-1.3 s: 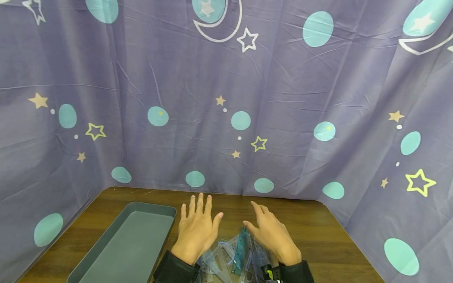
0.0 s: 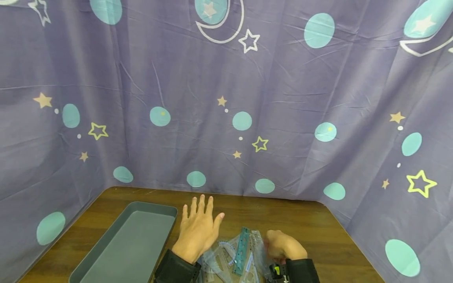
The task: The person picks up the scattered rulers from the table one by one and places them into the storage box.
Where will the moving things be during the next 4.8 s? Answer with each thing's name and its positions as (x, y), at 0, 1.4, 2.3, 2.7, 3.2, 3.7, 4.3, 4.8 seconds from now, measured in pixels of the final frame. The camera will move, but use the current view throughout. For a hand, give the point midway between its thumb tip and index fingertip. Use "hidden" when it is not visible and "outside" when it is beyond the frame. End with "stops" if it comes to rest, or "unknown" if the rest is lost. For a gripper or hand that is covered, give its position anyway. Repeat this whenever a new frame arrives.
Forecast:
light blue protractor: hidden (238, 222) (182, 213) (152, 231) (152, 240) stops
left hand: (221, 207) (238, 216) (185, 201) (158, 218) (160, 212) (165, 209) (170, 211) (173, 211)

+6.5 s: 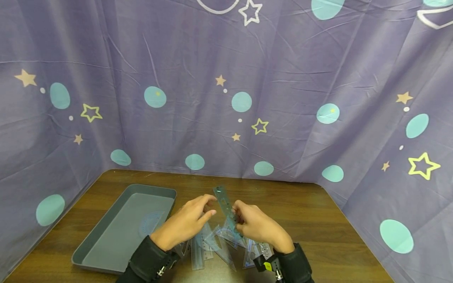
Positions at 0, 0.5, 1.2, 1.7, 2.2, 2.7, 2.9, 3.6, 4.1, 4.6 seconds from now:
teal stencil ruler: (228, 211) (223, 208) (213, 202) (186, 196) (159, 207) (150, 240) stops
left hand: (220, 208) (225, 212) (216, 202) (191, 191) (163, 197) (151, 208) (157, 206) (160, 200) (165, 200) (166, 200)
right hand: (239, 224) (231, 223) (234, 218) (247, 217) (257, 218) (259, 219) (260, 220) (261, 223) (265, 230) (264, 230)

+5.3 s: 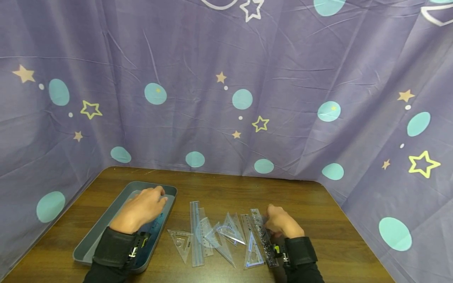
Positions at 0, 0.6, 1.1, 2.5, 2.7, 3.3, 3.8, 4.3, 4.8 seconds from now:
clear protractor: (267, 233) (260, 222) (240, 213) (196, 199) (180, 194) (153, 220) stops
left hand: (169, 198) (194, 201) (214, 205) (201, 195) (185, 189) (152, 192) (151, 192) (148, 188) (148, 188)
right hand: (270, 224) (264, 216) (251, 212) (249, 210) (254, 212) (260, 214) (261, 218) (265, 224) (266, 236)

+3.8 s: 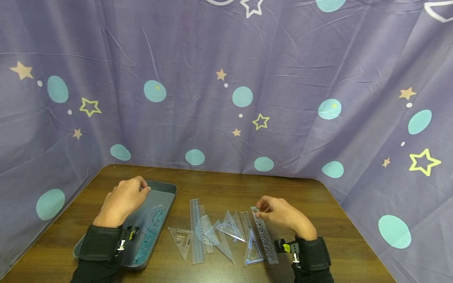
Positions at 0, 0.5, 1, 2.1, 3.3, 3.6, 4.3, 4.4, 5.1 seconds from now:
clear stencil ruler: (264, 235) (264, 235) (264, 235) (259, 222) (229, 211) (223, 211) (211, 201) (207, 198) (161, 181)
left hand: (150, 190) (148, 186) (148, 186) (164, 183) (221, 203) (224, 211) (215, 203) (210, 198) (163, 178)
right hand: (261, 216) (265, 222) (266, 234) (267, 221) (237, 210) (232, 212) (235, 208) (238, 207) (251, 203)

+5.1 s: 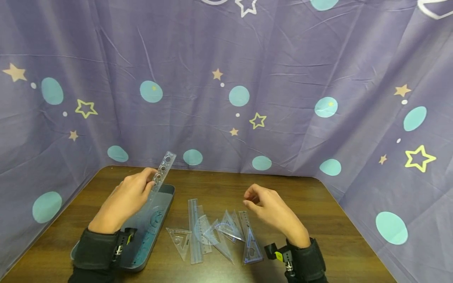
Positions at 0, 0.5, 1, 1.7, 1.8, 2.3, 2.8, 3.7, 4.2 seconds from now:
clear stencil ruler: (157, 182) (139, 227) stops
small blue-edged triangle ruler: (252, 250) (252, 250) (252, 250) (252, 250) (252, 250) (254, 249) (260, 239) (236, 215) (221, 212)
left hand: (160, 179) (142, 188) (147, 189) (154, 189) (154, 189) (159, 190) (168, 193) (201, 194) (217, 209)
right hand: (249, 202) (252, 203) (252, 210) (255, 236) (254, 240) (254, 239) (264, 234) (242, 209) (231, 208)

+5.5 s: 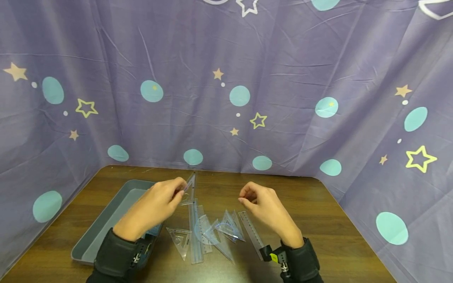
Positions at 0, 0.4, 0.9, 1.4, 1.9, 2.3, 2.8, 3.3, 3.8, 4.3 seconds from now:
small blue-edged triangle ruler: (188, 193) (163, 186) (153, 223) (153, 223) (153, 223) (153, 223) (153, 223) (153, 223) hidden hidden
short clear straight ruler: (253, 235) (253, 235) (253, 235) (253, 235) (253, 236) (252, 234) (255, 230) (258, 229) (246, 206) (225, 200)
left hand: (189, 193) (165, 185) (154, 187) (156, 187) (163, 189) (166, 190) (168, 191) (171, 192) (189, 193) (207, 198)
right hand: (244, 201) (250, 197) (250, 200) (252, 221) (257, 236) (257, 237) (264, 234) (267, 230) (251, 212) (230, 204)

